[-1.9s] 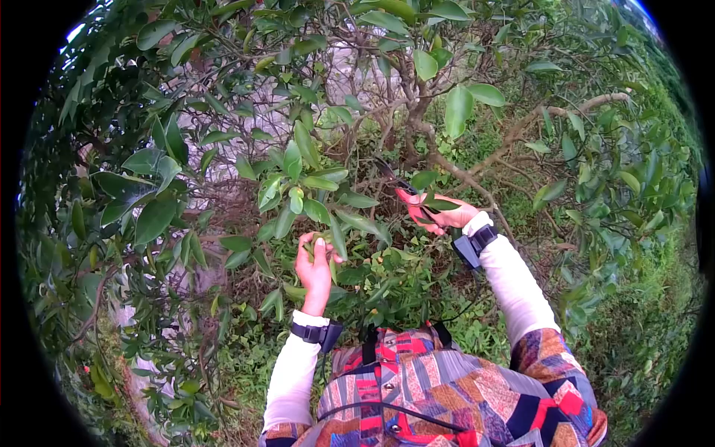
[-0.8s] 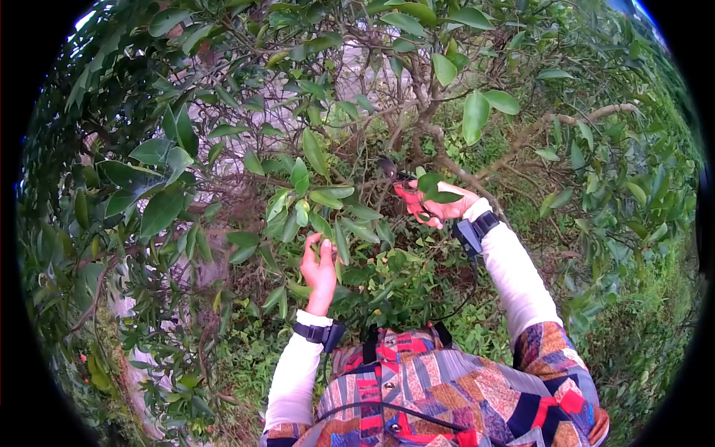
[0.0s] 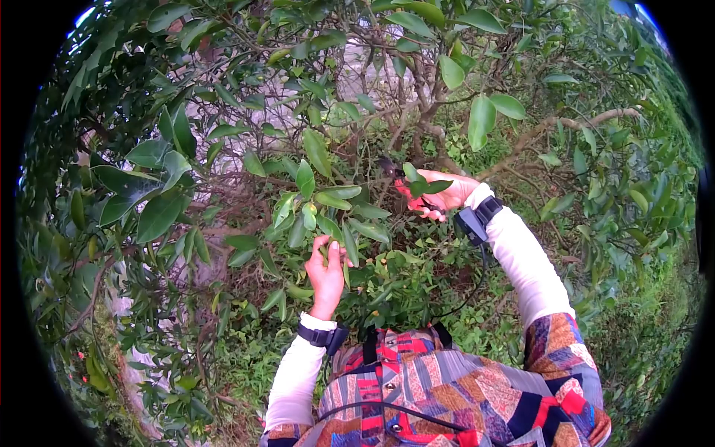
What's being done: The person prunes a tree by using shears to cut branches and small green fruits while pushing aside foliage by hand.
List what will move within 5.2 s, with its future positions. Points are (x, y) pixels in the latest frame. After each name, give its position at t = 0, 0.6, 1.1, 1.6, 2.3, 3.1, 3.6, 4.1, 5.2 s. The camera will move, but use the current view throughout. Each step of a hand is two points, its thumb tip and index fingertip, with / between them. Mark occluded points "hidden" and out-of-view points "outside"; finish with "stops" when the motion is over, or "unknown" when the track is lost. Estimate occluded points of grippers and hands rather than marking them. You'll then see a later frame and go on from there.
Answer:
red and black pruning shears: (402, 183) (406, 187) (432, 199) (430, 215) (428, 199) (415, 201) (418, 202) (457, 172) (451, 157)
leafy citrus branch: (311, 205) (306, 195) (299, 182) (354, 157) stops
left hand: (335, 239)/(334, 236) (333, 237)/(334, 234) (319, 232)/(320, 227) (371, 245)/(363, 222) (368, 226)/(354, 211) (372, 245)/(371, 254) (370, 248)/(368, 255) (358, 249)/(357, 257) (354, 249)/(354, 255)
right hand: (413, 167)/(405, 197) (429, 181)/(412, 191) (437, 204)/(452, 224) (437, 190)/(434, 215) (434, 185)/(424, 210) (434, 190)/(423, 204) (437, 195)/(431, 211) (459, 162)/(446, 170) (445, 153)/(464, 171)

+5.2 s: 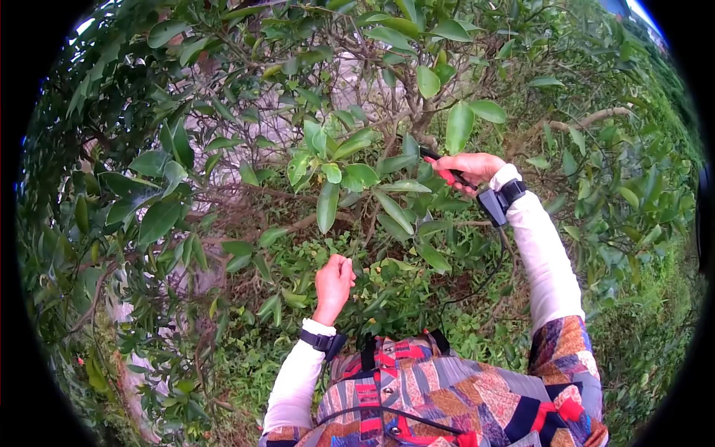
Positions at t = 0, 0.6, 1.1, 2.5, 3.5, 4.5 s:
red and black pruning shears: (440, 165) (437, 161) (435, 163) (443, 179) (438, 167) (423, 141)
left hand: (348, 257)/(348, 263) (353, 257)/(353, 264) (354, 256)/(353, 263) (364, 257)/(362, 265) (353, 258)/(352, 266) (350, 257)/(349, 264)
right hand: (434, 161)/(453, 178) (433, 160)/(451, 176) (435, 162)/(454, 176) (448, 176)/(452, 193) (430, 165)/(451, 182) (421, 152)/(440, 144)

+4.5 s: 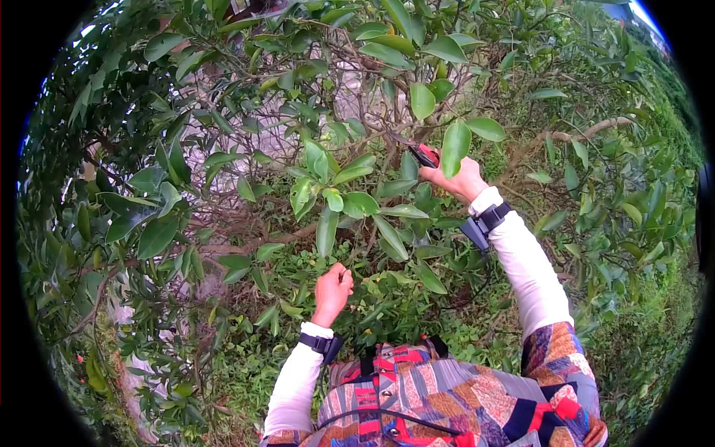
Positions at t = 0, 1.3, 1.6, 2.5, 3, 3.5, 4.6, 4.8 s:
red and black pruning shears: (422, 153) (421, 143) (422, 145) (426, 139) stops
left hand: (348, 268)/(347, 275) (349, 268)/(347, 275) (348, 268)/(346, 275) (347, 268)/(346, 275) (349, 268)/(347, 275) (352, 268)/(349, 276) (356, 250)/(349, 247) (357, 255)/(351, 252)
right hand: (420, 166)/(441, 156) (431, 161)/(442, 142) (432, 164)/(442, 148) (435, 151)/(452, 141) (438, 153)/(453, 139) (436, 147)/(447, 131) (438, 149)/(446, 132) (440, 153)/(447, 137)

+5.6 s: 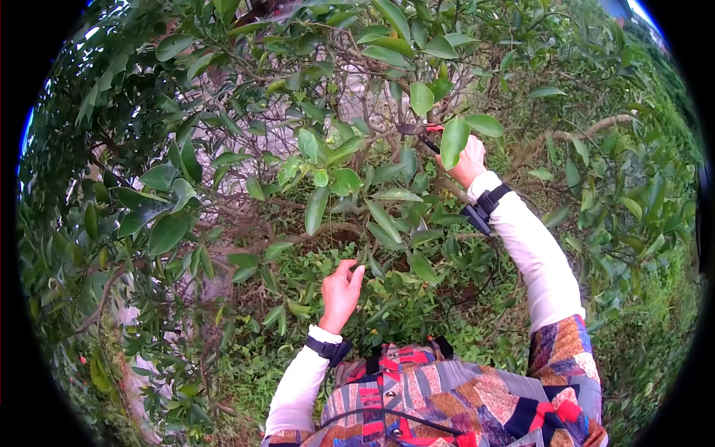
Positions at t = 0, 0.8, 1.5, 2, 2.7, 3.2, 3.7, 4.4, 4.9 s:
red and black pruning shears: (426, 134) (428, 136) (426, 134) (426, 136) (425, 158) (424, 169) (423, 164) (420, 161) (404, 162)
right hand: (439, 155)/(453, 130) (442, 152)/(454, 136) (439, 147)/(447, 137) (435, 151)/(447, 141) (429, 170)/(441, 177) (420, 168)/(433, 179) (425, 162)/(433, 176) (433, 173)/(422, 172) (416, 170)/(426, 180)

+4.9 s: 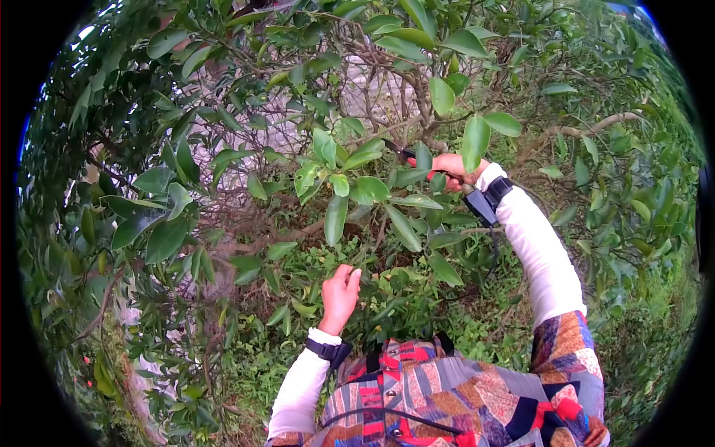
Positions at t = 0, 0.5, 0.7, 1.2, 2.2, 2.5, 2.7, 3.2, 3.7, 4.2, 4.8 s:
red and black pruning shears: (410, 156) (405, 169) (404, 170) (414, 190) (415, 168) (407, 180) (404, 178) (397, 175) (389, 168) (393, 171) (442, 166)
left hand: (358, 268)/(355, 272) (356, 264)/(347, 250) (360, 261)/(338, 231) (388, 266)/(362, 223) (342, 281)/(341, 278) (331, 282)/(330, 279) (334, 284)/(334, 281) (348, 291)/(347, 286) (356, 297)/(355, 293) (354, 297)/(352, 292) (338, 297)/(337, 290)
right hand: (423, 165)/(433, 175) (419, 179)/(420, 187) (417, 181)/(418, 191) (415, 187)/(421, 198) (412, 178)/(429, 188) (403, 189)/(423, 201) (398, 187)/(421, 198) (389, 183)/(408, 199) (383, 176)/(404, 191) (393, 184)/(410, 195) (448, 180)/(460, 194)

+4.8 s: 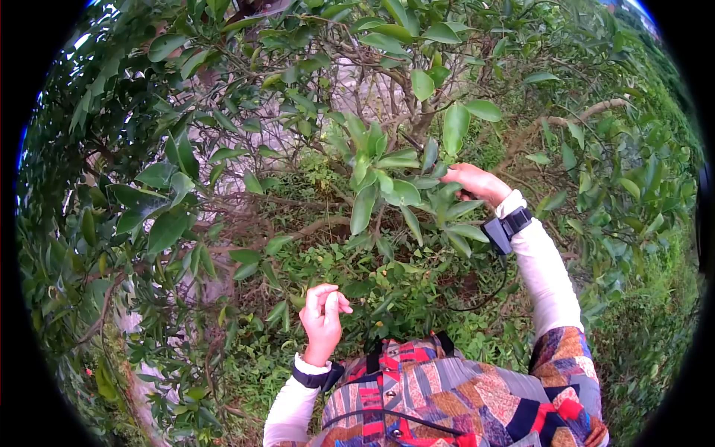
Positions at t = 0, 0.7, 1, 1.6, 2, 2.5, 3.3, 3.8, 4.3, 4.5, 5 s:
red and black pruning shears: (430, 159) (432, 155) (429, 173) (336, 279) (353, 193) (345, 185) (300, 262) (321, 281) (326, 296) (325, 296) (306, 294)
left hand: (334, 290)/(333, 283) (367, 300)/(369, 296) (366, 303)/(369, 300) (322, 295)/(314, 285) (310, 303)/(298, 289) (317, 302)/(305, 292) (284, 303)/(266, 293) (284, 306)/(285, 302) (274, 317)/(261, 307) (268, 296)/(259, 292) (276, 283)/(275, 287)
right hand: (436, 172)/(449, 185) (453, 162)/(440, 192) (443, 190)/(426, 219) (355, 302)/(366, 306) (352, 195)/(351, 217) (335, 177)/(341, 195) (297, 271)/(318, 281) (317, 288)/(339, 298) (321, 307)/(344, 305) (320, 306)/(344, 302) (307, 301)/(331, 300)

